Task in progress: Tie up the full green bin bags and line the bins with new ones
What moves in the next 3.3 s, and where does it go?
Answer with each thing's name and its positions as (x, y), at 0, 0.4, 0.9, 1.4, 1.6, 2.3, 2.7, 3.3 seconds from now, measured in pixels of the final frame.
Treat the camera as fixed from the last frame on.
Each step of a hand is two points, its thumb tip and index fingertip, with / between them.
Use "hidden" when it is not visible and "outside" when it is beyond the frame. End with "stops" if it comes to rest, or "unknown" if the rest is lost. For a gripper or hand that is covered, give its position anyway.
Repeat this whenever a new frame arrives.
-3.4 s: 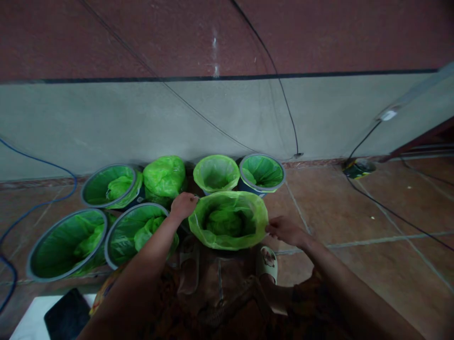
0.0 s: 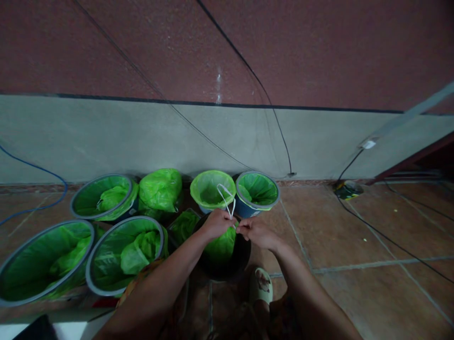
left hand: (234, 222)/(234, 228) (233, 220)/(240, 223) (236, 215)/(240, 217) (220, 221)/(221, 224) (223, 220)/(223, 226) (241, 227)/(239, 232) (233, 220)/(233, 221) (227, 221)/(236, 218)
right hand: (238, 229)/(241, 237) (233, 223)/(232, 225) (235, 219)/(231, 221) unknown

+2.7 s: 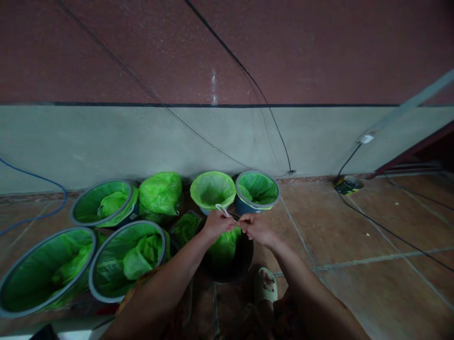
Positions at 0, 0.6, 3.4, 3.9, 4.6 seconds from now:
full green bin bag with white drawstring: (224, 246) (223, 248) (223, 249) (223, 249) (185, 193)
right hand: (235, 223)/(238, 229) (241, 222)/(237, 226) (237, 223)/(227, 216) (228, 240)/(225, 215) (179, 167)/(184, 167)

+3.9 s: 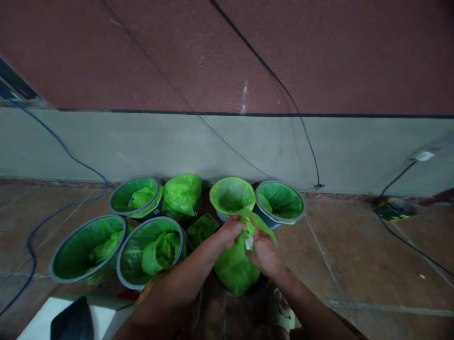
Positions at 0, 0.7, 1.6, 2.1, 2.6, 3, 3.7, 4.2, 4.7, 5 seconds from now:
full green bin bag with white drawstring: (240, 258) (208, 195) (201, 192) (201, 197) stops
empty green bin bag: hidden hidden hidden (194, 232) (195, 225) (197, 218) (237, 206) (260, 205) (296, 203) (324, 249)
right hand: (246, 250)/(244, 223) (207, 171)/(210, 171) (199, 200)/(201, 197) (200, 234)/(200, 234) unknown

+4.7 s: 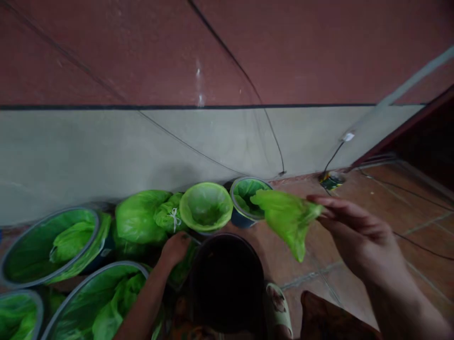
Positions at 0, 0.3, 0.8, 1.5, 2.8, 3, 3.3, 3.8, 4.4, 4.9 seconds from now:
empty green bin bag: (287, 217) (378, 328) hidden hidden hidden (357, 312) (309, 338) outside outside outside
left hand: (198, 243)/(197, 237) (365, 308)/(351, 279) unknown
right hand: (316, 212)/(313, 199) (420, 289)/(390, 273) outside unknown

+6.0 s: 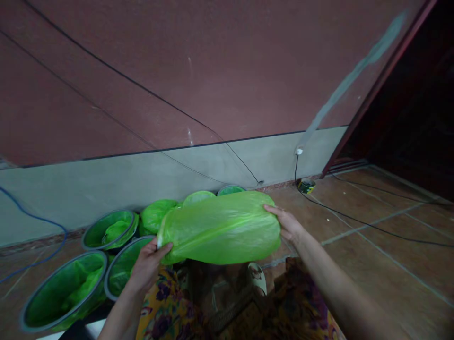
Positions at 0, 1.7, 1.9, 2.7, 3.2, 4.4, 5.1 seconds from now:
empty green bin bag: (220, 229) (239, 229) (240, 234) (230, 225) (228, 241) (236, 239) (226, 241)
left hand: (178, 244)/(177, 233) (176, 229)/(176, 217) (178, 230)/(180, 221) (173, 226)/(174, 225) (163, 218)/(161, 223) (184, 244)/(185, 240) (178, 239)/(178, 237)
right hand: (262, 211)/(258, 211) (296, 218)/(292, 213) (294, 223)/(289, 210) (285, 220)/(284, 222) (290, 208)/(291, 218) (291, 209)/(272, 222) (274, 238)/(273, 231)

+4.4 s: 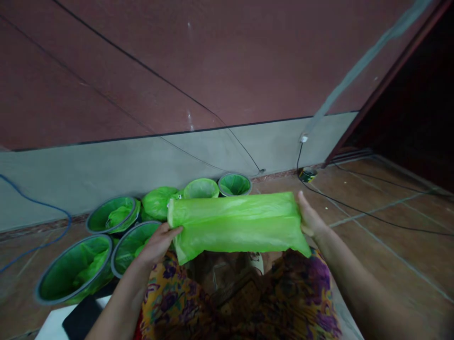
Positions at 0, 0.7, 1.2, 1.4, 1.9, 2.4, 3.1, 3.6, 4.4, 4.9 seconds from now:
empty green bin bag: (238, 225) (228, 227) (228, 223) (227, 220) (207, 219) (211, 225) (213, 231) (216, 233) (211, 219) (212, 222)
right hand: (294, 196)/(274, 209) (275, 224)/(274, 217) (286, 217)/(283, 218) (288, 228)/(279, 222) (250, 232)/(244, 230) (223, 239)/(219, 237) (214, 226)/(213, 226) (222, 229)/(223, 229) (215, 211)/(216, 213) (236, 214)/(237, 215)

